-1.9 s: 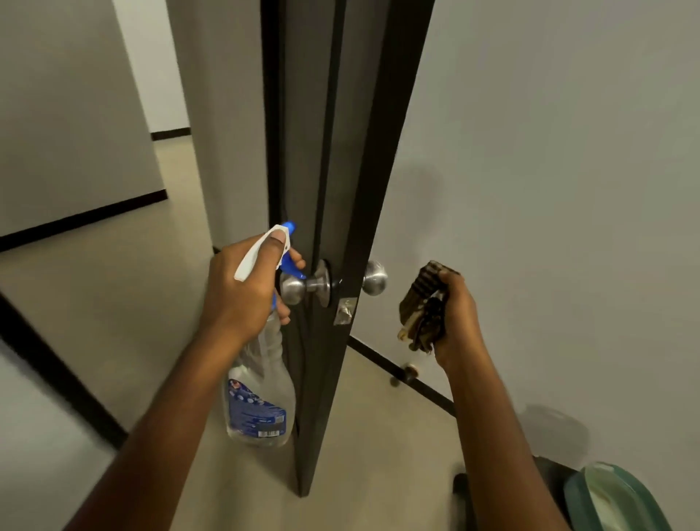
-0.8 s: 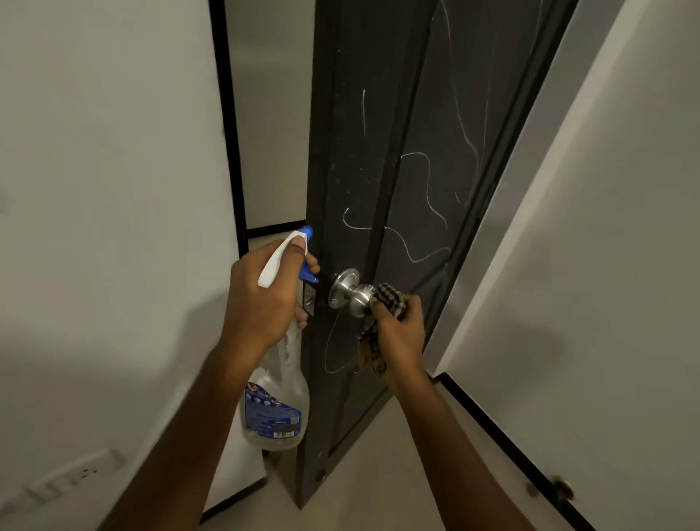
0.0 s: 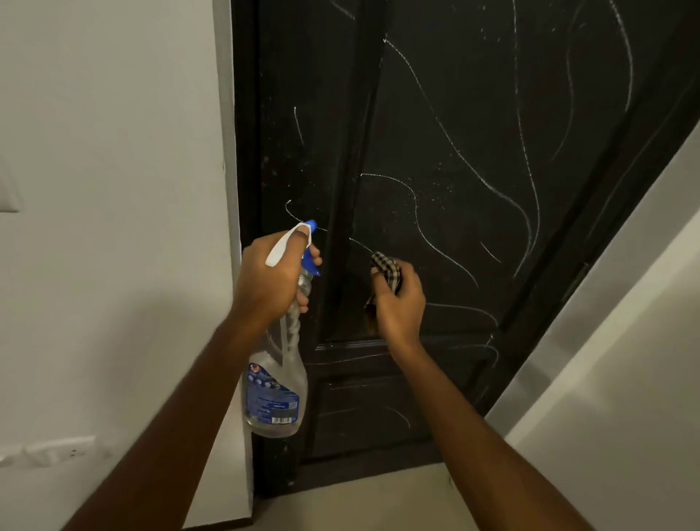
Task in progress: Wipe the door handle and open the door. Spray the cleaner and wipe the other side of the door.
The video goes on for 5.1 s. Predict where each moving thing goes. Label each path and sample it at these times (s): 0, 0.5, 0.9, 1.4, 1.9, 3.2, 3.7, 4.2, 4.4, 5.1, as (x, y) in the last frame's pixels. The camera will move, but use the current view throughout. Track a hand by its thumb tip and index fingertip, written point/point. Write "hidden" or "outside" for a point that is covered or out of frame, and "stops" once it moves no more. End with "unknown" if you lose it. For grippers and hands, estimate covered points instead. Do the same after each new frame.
clear spray bottle with blue label: (280, 345) (297, 306) (303, 280) (330, 192) (338, 88) outside outside outside outside outside
checkered cloth: (384, 279) (381, 222) (383, 206) (466, 92) outside outside outside outside outside outside
dark wooden door: (427, 219) (421, 193) (451, 42) stops
left hand: (296, 230)/(315, 252) (310, 202)/(322, 219) (328, 167)/(339, 195) (363, 30)/(371, 82) outside unknown
right hand: (377, 271)/(383, 261) (361, 237)/(367, 211) (378, 204)/(386, 188) (499, 85)/(462, 67) outside outside outside outside outside outside

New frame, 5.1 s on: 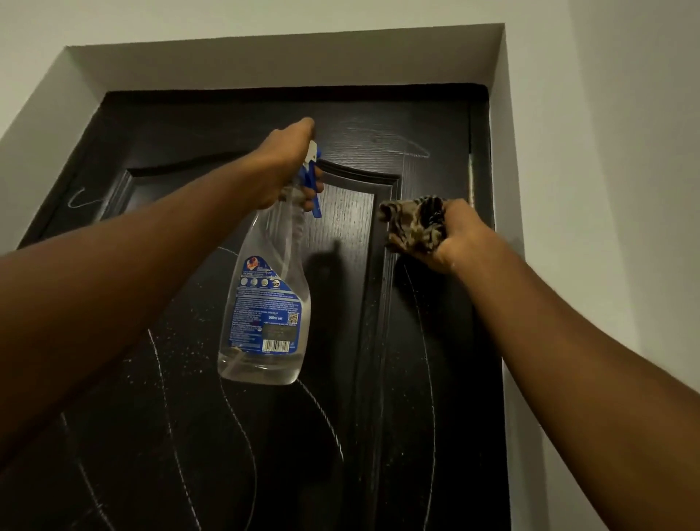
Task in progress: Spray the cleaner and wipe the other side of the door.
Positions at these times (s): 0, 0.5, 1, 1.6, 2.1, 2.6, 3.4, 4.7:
clear spray bottle with blue label: (271, 266) (272, 271) (253, 271) (242, 244) (208, 235) (201, 236) (137, 228) (120, 215)
checkered cloth: (415, 223) (445, 154) (427, 130) (405, 114) (330, 134) (313, 127) (213, 137) (272, 123)
left hand: (310, 128)/(323, 160) (315, 138)/(328, 166) (299, 134)/(313, 164) (286, 122)/(297, 145) (244, 125)/(259, 145) (224, 128)/(239, 145) (145, 132)/(163, 147) (120, 117)/(139, 133)
right hand: (429, 215)/(395, 208) (406, 181)/(430, 133) (399, 140)/(412, 117) (373, 121)/(385, 96) (315, 153)/(312, 131) (300, 143)/(300, 118) (203, 153)/(201, 131) (249, 128)/(266, 105)

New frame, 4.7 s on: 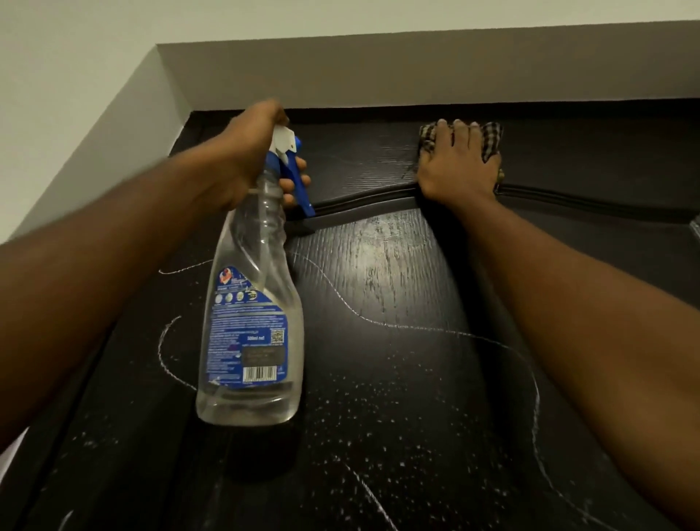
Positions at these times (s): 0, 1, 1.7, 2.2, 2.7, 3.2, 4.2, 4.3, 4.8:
clear spray bottle with blue label: (255, 279) (124, 279) (78, 306) (92, 339) (89, 335) (52, 373) outside outside outside
checkered cloth: (460, 142) (345, 138) (235, 133) (212, 140) (249, 164) (293, 155) (162, 229) (163, 235) (200, 218)
left hand: (287, 122)/(305, 149) (176, 121)/(200, 152) (141, 140)/(162, 173) (135, 147)/(163, 190) (136, 151)/(163, 186) (140, 176)/(165, 221) (55, 271)/(95, 328) (57, 285)/(93, 343) (60, 294)/(94, 349)
right hand: (428, 148)/(447, 120) (310, 149)/(320, 119) (214, 154)/(212, 126) (185, 171)/(183, 144) (245, 183)/(236, 159) (277, 173)/(272, 147) (132, 271)/(125, 232) (148, 270)/(133, 236) (186, 246)/(180, 213)

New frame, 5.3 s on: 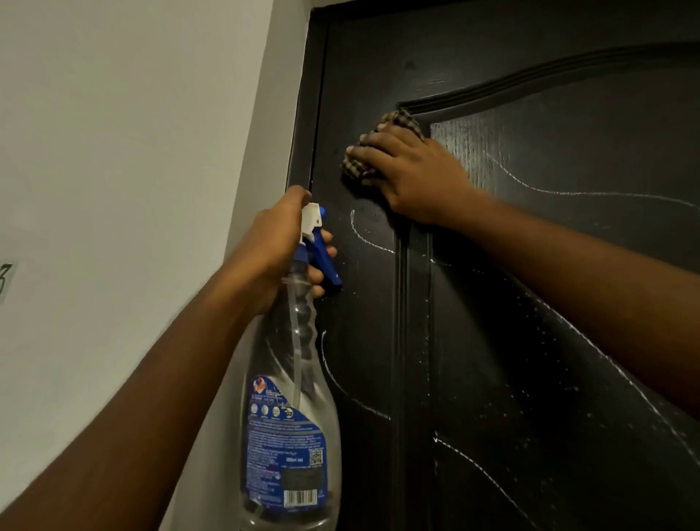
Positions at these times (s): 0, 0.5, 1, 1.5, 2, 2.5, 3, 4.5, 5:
clear spray bottle with blue label: (290, 374) (361, 320) (364, 323) (378, 339) (450, 340) (635, 328) (695, 331) (680, 374) outside
checkered cloth: (382, 146) (559, 95) (475, 138) (496, 131) (579, 127) outside outside outside outside
left hand: (311, 192)/(337, 236) (384, 139)/(408, 175) (379, 146)/(402, 176) (401, 150)/(423, 188) (493, 139)/(512, 181) (654, 108)/(676, 158) outside (682, 150)/(695, 206) outside
right hand: (368, 179)/(353, 141) (517, 120)/(547, 69) (443, 173)/(437, 131) (469, 162)/(460, 124) (561, 167)/(538, 130) outside outside outside outside

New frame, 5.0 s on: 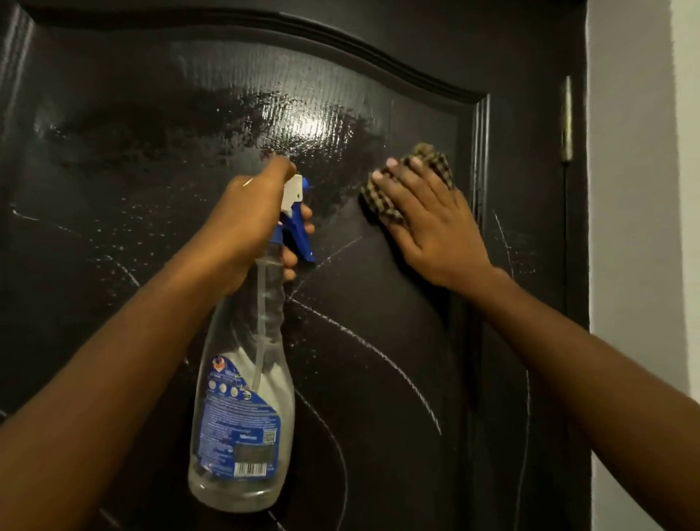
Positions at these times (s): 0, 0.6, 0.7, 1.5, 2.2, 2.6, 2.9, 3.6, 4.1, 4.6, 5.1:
clear spray bottle with blue label: (249, 350) (345, 365) (352, 367) (403, 352) (393, 417) (413, 470) (394, 478) (371, 486) (376, 492) (316, 529) outside
checkered cloth: (407, 182) (438, 213) (496, 208) (508, 176) (527, 287) (547, 232) (548, 236) (496, 269) (496, 254) (502, 275) (395, 357)
left hand: (296, 163)/(316, 208) (388, 164)/(403, 212) (400, 158)/(414, 207) (456, 174)/(465, 215) (445, 234)/(452, 280) (471, 283)/(477, 328) (456, 292)/(461, 333) (428, 289)/(436, 327) (428, 291)/(437, 334) (381, 308)/(388, 358) (278, 305)/(299, 353)
right hand: (392, 214)/(384, 170) (422, 241)/(416, 202) (469, 223)/(479, 184) (472, 202)/(484, 157) (493, 316)/(500, 270) (521, 252)/(520, 212) (519, 251)/(523, 211) (461, 292)/(466, 250) (459, 272)/(470, 228) (478, 284)/(496, 237) (376, 400)/(360, 351)

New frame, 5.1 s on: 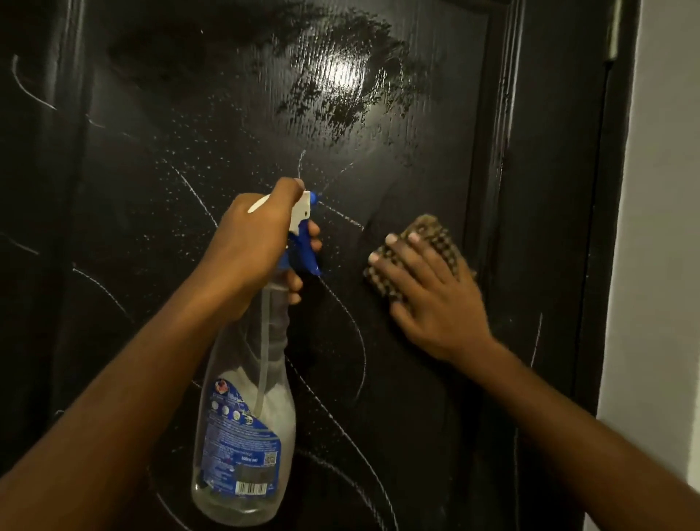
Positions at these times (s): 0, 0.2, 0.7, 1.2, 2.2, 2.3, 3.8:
clear spray bottle with blue label: (249, 369) (244, 361) (264, 360) (281, 370) (145, 339) (142, 342) (36, 327)
checkered cloth: (412, 257) (445, 156) (454, 154) (451, 208) (310, 185) (306, 243) (283, 219)
left hand: (302, 178)/(322, 231) (302, 175)/(319, 229) (325, 178)/(340, 230) (340, 190)/(353, 240) (196, 161)/(227, 214) (193, 164)/(225, 215) (93, 152)/(133, 207)
right hand: (393, 296)/(380, 252) (410, 181)/(417, 133) (426, 186)/(427, 137) (424, 238)/(425, 189) (288, 218)/(281, 168) (292, 286)/(272, 239) (271, 257)/(257, 207)

